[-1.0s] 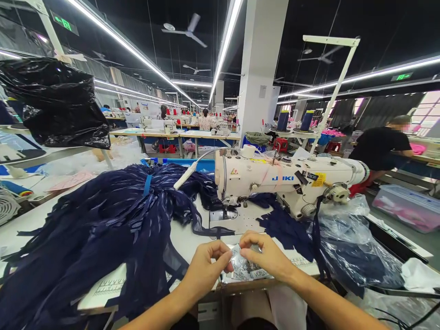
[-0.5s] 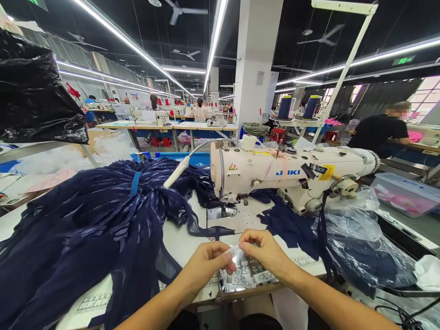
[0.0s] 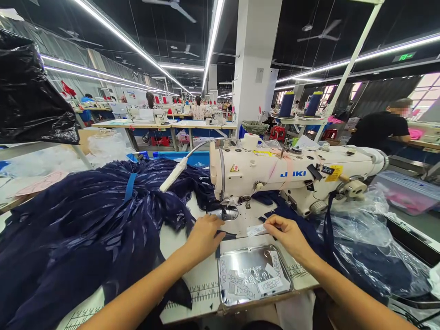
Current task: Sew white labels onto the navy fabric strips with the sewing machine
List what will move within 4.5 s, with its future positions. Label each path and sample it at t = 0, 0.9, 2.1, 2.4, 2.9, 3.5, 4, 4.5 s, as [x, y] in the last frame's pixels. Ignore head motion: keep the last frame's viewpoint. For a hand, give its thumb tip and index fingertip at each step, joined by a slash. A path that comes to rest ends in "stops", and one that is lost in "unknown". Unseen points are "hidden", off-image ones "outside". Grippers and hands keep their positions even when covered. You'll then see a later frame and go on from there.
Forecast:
white printed label: [256, 230] [215, 237] [219, 234] [220, 231] hidden hidden hidden hidden
long navy fabric strip: [224, 235] [212, 229] [214, 229] [215, 228] [195, 227] [226, 226] stops
left hand: [223, 234]/[226, 229] [224, 232]/[218, 238] [223, 234]/[219, 238] [224, 234]/[221, 238] [208, 225]/[204, 234] [224, 228]/[221, 233] [221, 229]/[217, 235] [220, 229]/[218, 236]
right hand: [264, 226]/[266, 232] [222, 228]/[223, 232] [222, 229]/[224, 232] [224, 226]/[226, 231] [244, 217]/[244, 215] [263, 209]/[259, 213] [252, 222]/[251, 228] [245, 227]/[242, 217]

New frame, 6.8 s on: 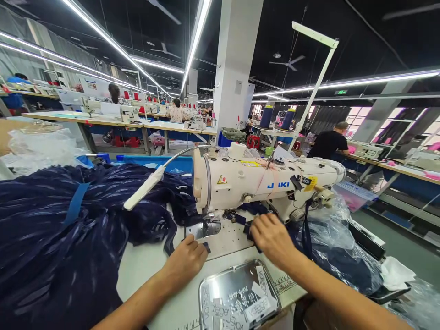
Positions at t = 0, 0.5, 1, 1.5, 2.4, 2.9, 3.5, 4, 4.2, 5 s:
long navy fabric strip: [206, 247] [206, 247] [207, 247] [206, 249] [205, 244] [207, 245] [207, 245] [209, 239] stops
small navy fabric patch: [239, 219] [231, 223] [224, 226] [221, 231] [211, 242] [210, 244] [210, 243] [210, 236] stops
left hand: [200, 249]/[198, 260] [201, 249]/[198, 261] [203, 248]/[199, 260] [202, 251]/[198, 262] [202, 246]/[204, 248] [202, 248]/[202, 253] [202, 250]/[201, 257] [202, 256]/[207, 256] [206, 253]/[210, 251] [204, 251]/[210, 251]
right hand: [253, 229]/[253, 232] [238, 218]/[236, 219] [237, 229]/[234, 224] [220, 232]/[219, 231] [214, 238]/[215, 245] [214, 238]/[213, 246] [214, 250]/[208, 254] [219, 239]/[209, 237] [220, 238]/[209, 237] [221, 236]/[209, 234]

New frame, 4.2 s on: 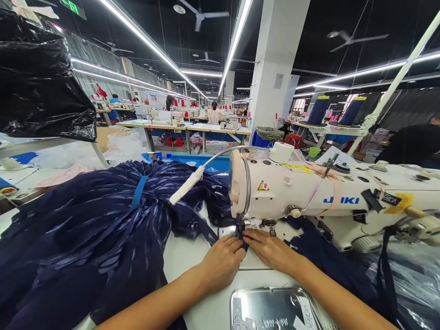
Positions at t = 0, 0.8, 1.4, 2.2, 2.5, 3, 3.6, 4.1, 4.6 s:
long navy fabric strip: [243, 242] [243, 240] [243, 234] [230, 226] [236, 231] [237, 229] [235, 226] [235, 225] [231, 226]
small navy fabric patch: [245, 240] [244, 238] [244, 234] [237, 231] [239, 234] [241, 232] [240, 231] [240, 231] [248, 232]
left hand: [238, 257]/[243, 256] [237, 254]/[242, 255] [238, 247]/[243, 249] [216, 229]/[224, 231] [233, 237]/[237, 234] [235, 241]/[239, 242] [229, 250]/[239, 242] [226, 242]/[237, 236] [223, 235]/[226, 229]
right hand: [254, 244]/[242, 240] [255, 243]/[242, 237] [254, 238]/[241, 232] [245, 249]/[239, 238] [247, 244]/[238, 237] [251, 244]/[240, 240] [250, 245]/[241, 240] [248, 247]/[240, 234] [248, 239]/[248, 230]

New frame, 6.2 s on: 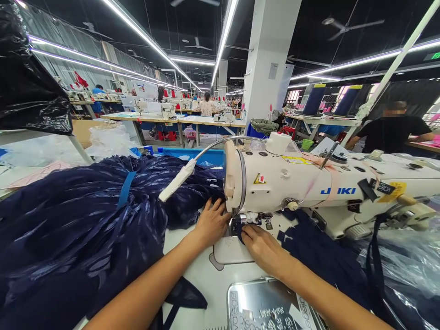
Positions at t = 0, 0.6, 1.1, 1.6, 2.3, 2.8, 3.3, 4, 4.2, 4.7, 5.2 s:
tied bundle of navy fabric strips: [95, 225] [95, 225] [95, 225] [50, 266] [56, 262] [77, 235] [80, 249] [97, 223] stops
long navy fabric strip: hidden hidden hidden hidden hidden hidden [214, 285] [213, 273] [226, 284] [220, 242] [221, 238]
left hand: [226, 221]/[230, 217] [228, 251]/[232, 250] unknown
right hand: [251, 241]/[242, 240] [262, 229]/[251, 229] [258, 239]/[252, 238] [235, 268]/[222, 267] [177, 230]/[184, 210] [181, 191]/[185, 183] [195, 206]/[190, 201] [250, 224]/[244, 226] [249, 222]/[246, 228] [252, 220]/[249, 224] [303, 284]/[305, 293]

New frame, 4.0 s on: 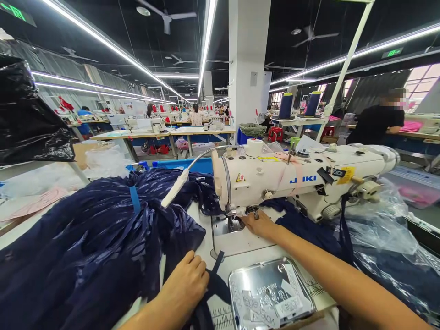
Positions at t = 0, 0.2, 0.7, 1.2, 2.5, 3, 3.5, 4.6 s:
long navy fabric strip: [215, 267] [227, 273] [219, 239] [219, 235] [225, 239] [223, 241] [222, 243] [233, 239]
left hand: [203, 278]/[200, 285] [210, 273]/[214, 278] [225, 239]/[220, 244] [228, 235]/[226, 236] [235, 242]/[229, 252] [234, 247]/[230, 251] [233, 247]/[229, 254] [231, 241]/[228, 248]
right hand: [244, 220]/[239, 223] [243, 219]/[241, 225] [245, 216]/[243, 221] [287, 259]/[289, 267] [232, 244]/[236, 246] [229, 242]/[232, 241] [227, 244]/[233, 247] [263, 207]/[257, 209]

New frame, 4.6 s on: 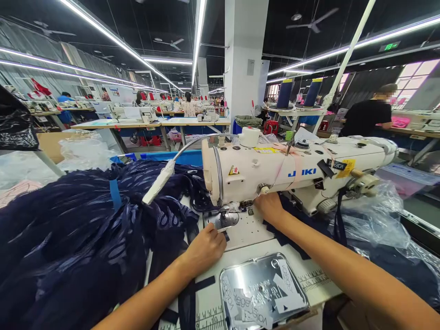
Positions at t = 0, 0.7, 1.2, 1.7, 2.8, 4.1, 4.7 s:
long navy fabric strip: [225, 236] [224, 236] [221, 234] [224, 236] [227, 230] [228, 221] [214, 220]
small navy fabric patch: hidden [240, 227] [229, 233] [228, 234] [227, 228] [230, 220] [220, 223]
left hand: [222, 238]/[219, 245] [220, 239]/[217, 248] [218, 237]/[219, 239] [221, 239]/[221, 242] [224, 242]/[227, 243] [228, 232]/[230, 231] [202, 224]/[212, 219]
right hand: [257, 202]/[250, 204] [242, 241]/[245, 241] [232, 229]/[233, 237] [230, 229]/[231, 237] [237, 228]/[226, 226] [236, 223]/[225, 220] [231, 232]/[224, 228]

